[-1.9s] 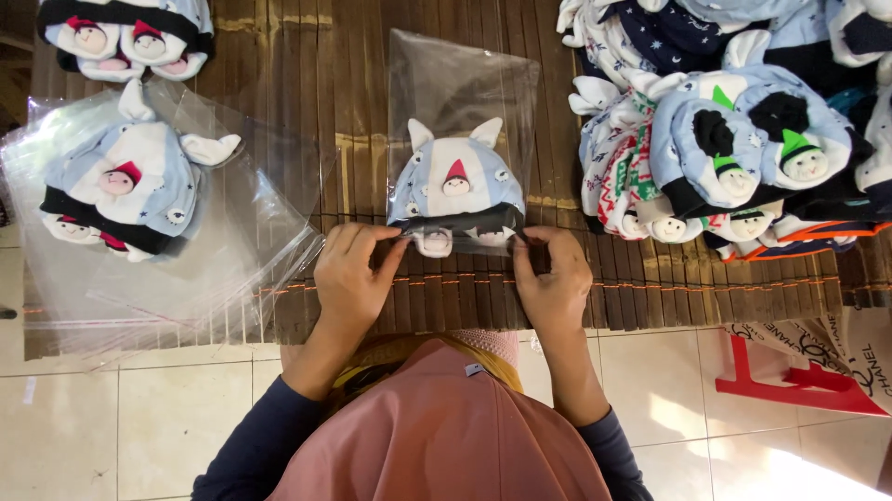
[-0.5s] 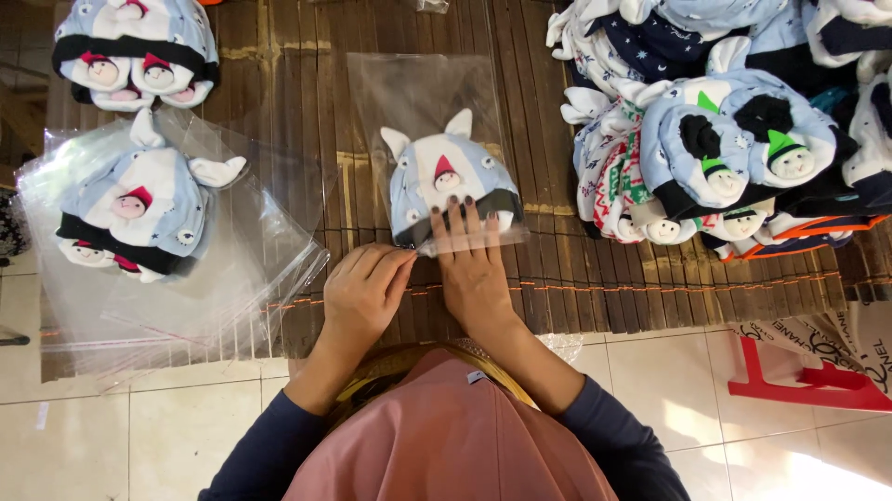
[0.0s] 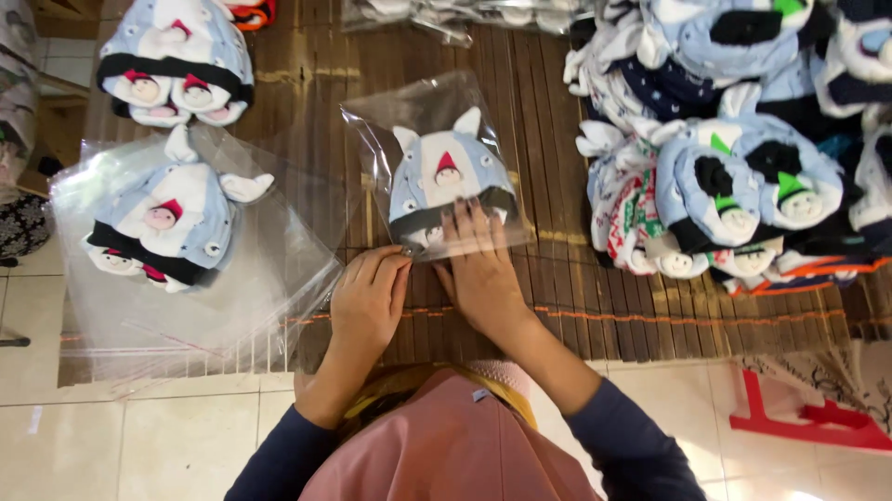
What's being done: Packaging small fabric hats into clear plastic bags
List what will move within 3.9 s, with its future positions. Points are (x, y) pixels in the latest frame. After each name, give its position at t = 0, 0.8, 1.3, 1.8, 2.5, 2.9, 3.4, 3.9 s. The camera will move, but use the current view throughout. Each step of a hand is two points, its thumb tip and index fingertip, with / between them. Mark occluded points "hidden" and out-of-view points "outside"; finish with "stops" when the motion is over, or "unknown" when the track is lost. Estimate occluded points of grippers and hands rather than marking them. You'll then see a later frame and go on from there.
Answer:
blue and white hat set with red gnome faces: (447, 181) (413, 176) (413, 176) (413, 176) (427, 167) (435, 177) (449, 167) (455, 197)
clear plastic bag: (439, 167) (410, 171) (402, 163) (402, 163) (422, 155) (438, 176) (447, 162) (460, 218)
left hand: (409, 266)/(409, 261) (400, 281)/(409, 235) unknown
right hand: (433, 268)/(444, 214) (516, 271)/(501, 258) (520, 267)/(505, 259) (536, 250)/(521, 231) (483, 205)/(485, 186) (500, 283)/(528, 215) (522, 193)/(521, 199) (555, 237)/(551, 241)

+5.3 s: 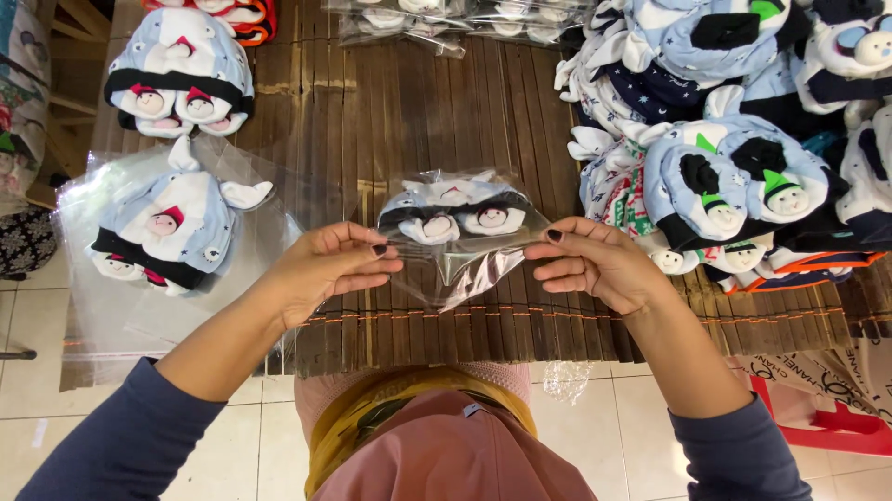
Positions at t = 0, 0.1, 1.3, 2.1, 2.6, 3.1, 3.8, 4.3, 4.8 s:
blue and white hat set with red gnome faces: (454, 209) (457, 212) (470, 232) (446, 149) outside outside outside stops
clear plastic bag: (459, 234) (461, 235) (473, 229) (447, 143) outside outside outside stops
blue and white hat with green gnome face: (725, 163) (725, 163) (725, 163) (725, 163) (725, 163) (725, 163) (725, 163) (740, 141) (716, 128)
blue bootie with black cuff and green gnome: (774, 177) (774, 177) (774, 177) (774, 177) (774, 177) (774, 177) (774, 177) (774, 177) (748, 119)
blue bootie with black cuff and green gnome: (709, 195) (709, 195) (709, 195) (709, 195) (709, 195) (709, 195) (709, 195) (713, 162) (698, 138)
left hand: (378, 253)/(385, 243) (380, 244)/(386, 242) (413, 274)/(403, 227) (406, 262)/(378, 207) (431, 312)/(422, 268) (429, 311)/(425, 274) (424, 301)/(424, 267) (415, 300)/(419, 267) (409, 281)/(425, 255)
right hand: (562, 236)/(549, 233) (565, 236)/(555, 237) (537, 242)/(536, 237) (504, 167)/(511, 136) outside outside (431, 173)/(430, 141) (683, 201)/(737, 166) (736, 189)/(757, 158)

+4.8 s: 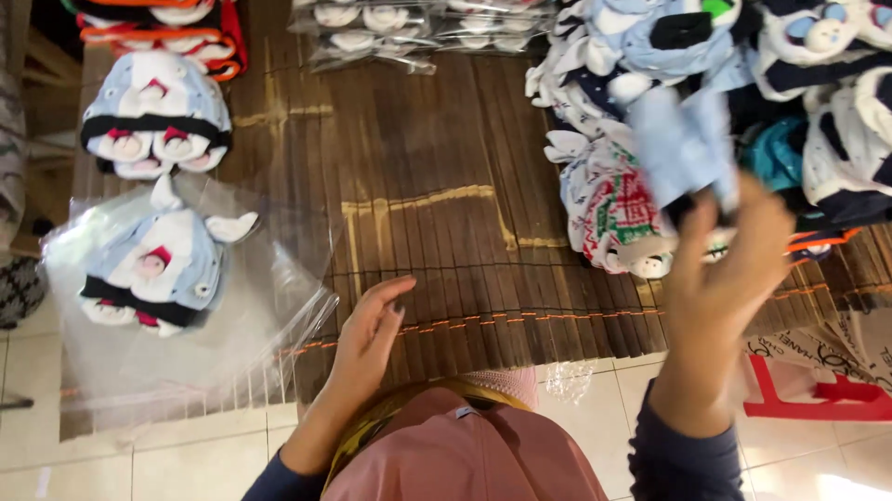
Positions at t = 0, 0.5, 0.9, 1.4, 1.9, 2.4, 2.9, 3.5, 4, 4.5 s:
blue and white hat with green gnome face: (680, 146) (465, 260) (454, 252) (436, 260) stops
blue bootie with black cuff and green gnome: (707, 139) (503, 265) (474, 265) stops
blue bootie with black cuff and green gnome: (662, 160) (440, 293) (436, 287) (412, 291) stops
red and green festive hat set: (634, 206) (634, 206) (711, 347) (707, 350) (662, 332) (662, 331) (698, 220) (646, 127) (672, 157) (670, 160)
red and green festive hat set: (644, 250) (644, 250) (664, 284) (671, 271) (651, 266) (654, 248) (622, 265) (624, 220) (629, 240) (622, 245)
left hand: (399, 315)/(413, 287) (418, 299)/(393, 245) (467, 296)/(449, 243) (608, 361)/(650, 317) (617, 354)/(638, 309) (633, 365)/(636, 297) (631, 266)/(628, 230) (573, 196)/(560, 151) (578, 287)/(604, 248) (549, 332)/(564, 299)
right hand: (703, 207)/(718, 177) (522, 324)/(530, 301) (622, 245)/(670, 220) (749, 308)/(709, 222) (801, 376)/(838, 299) (714, 367)/(684, 336) (678, 296)/(740, 247) (640, 137)/(636, 110) (701, 194)/(701, 156) (688, 288)/(698, 268)

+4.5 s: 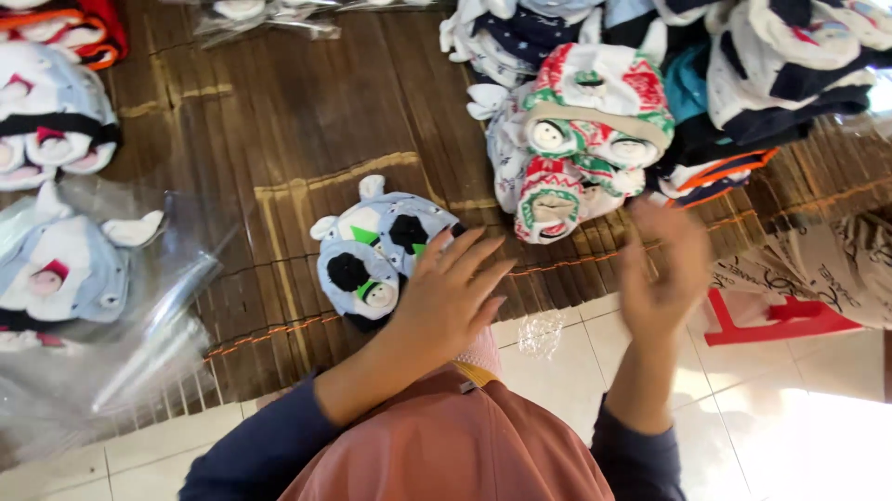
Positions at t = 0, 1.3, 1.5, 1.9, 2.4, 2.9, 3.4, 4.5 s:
blue bootie with black cuff and green gnome: (417, 239) (495, 253) (482, 272) (433, 279) (450, 262) stops
blue bootie with black cuff and green gnome: (361, 281) (348, 276) (341, 272) (342, 270) (343, 269) (370, 284) (368, 289) (363, 282)
left hand: (502, 297)/(513, 262) (413, 285)/(401, 271) (399, 276)/(395, 269) (385, 269)/(384, 262) (405, 273)/(400, 265) (360, 311)/(337, 273) (365, 315)/(340, 274) (357, 311)/(336, 284)
right hand: (626, 232)/(634, 211) (505, 275)/(506, 264) (504, 297)/(495, 286) (433, 279)/(438, 271) (442, 276)/(451, 263) (415, 301)/(419, 276) (380, 310)/(387, 289) (379, 302)/(374, 293)

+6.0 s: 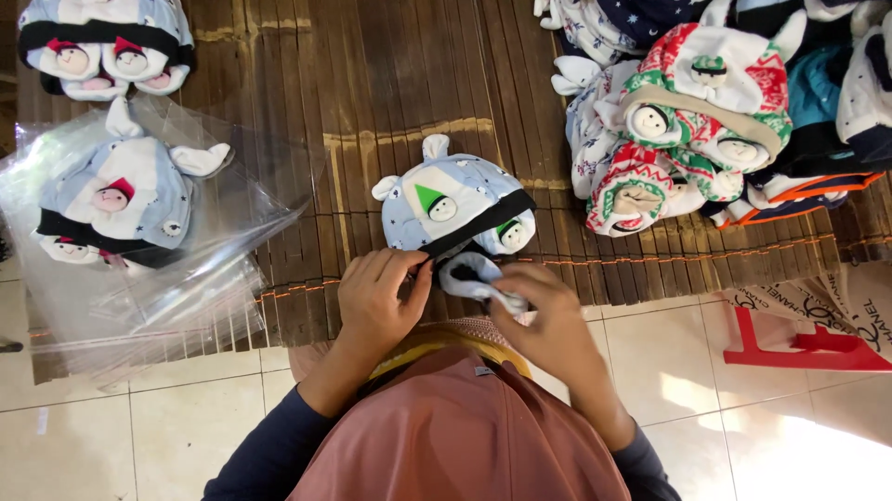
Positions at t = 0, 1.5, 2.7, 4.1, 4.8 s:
blue and white hat with green gnome face: (453, 207) (450, 216) (447, 217) (445, 216) (440, 222)
blue bootie with black cuff and green gnome: (511, 234) (496, 256) (504, 255) (492, 256) hidden
blue bootie with black cuff and green gnome: (478, 281) (435, 283) (435, 283) (441, 274) hidden
clear plastic bag: hidden (269, 217) (274, 202) (341, 127) (311, 171)
left hand: (432, 261)/(427, 258) (228, 276)/(195, 248) (186, 315)/(183, 291) (291, 194)/(291, 192) (349, 270)/(339, 252)
right hand: (492, 305)/(486, 289) (509, 245)/(502, 234) (287, 276)/(271, 270) (481, 215)/(508, 197) (408, 287)/(439, 232)

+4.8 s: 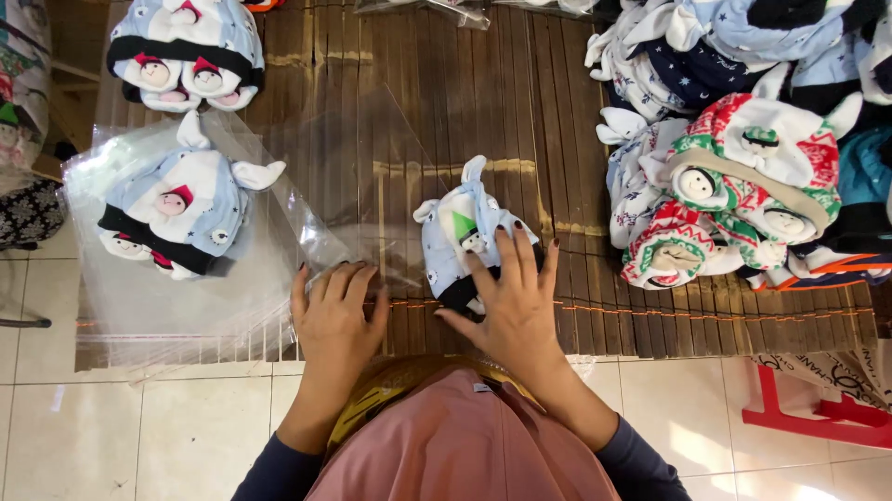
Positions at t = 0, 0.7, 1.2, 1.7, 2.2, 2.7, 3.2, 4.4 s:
blue and white hat with green gnome face: (474, 248) (477, 242) (515, 226) (600, 265) (515, 338) (517, 304) (518, 273) (484, 249)
clear plastic bag: (355, 188) (354, 188) (365, 182) (431, 183) (469, 172) (457, 165) (442, 189) (426, 170)
left hand: (381, 285)/(374, 267) (360, 286)/(361, 269) (385, 276)/(377, 268) (455, 284)/(445, 270) (463, 274)/(471, 254) (453, 278)/(470, 253) (439, 269)/(461, 238) (459, 295)/(445, 247)
right hand: (436, 308)/(472, 257) (457, 298)/(477, 256) (531, 269)/(540, 244) (615, 311)/(622, 290) (565, 377)/(553, 337) (548, 344)/(549, 313) (529, 319)/(539, 287) (525, 283)/(576, 240)

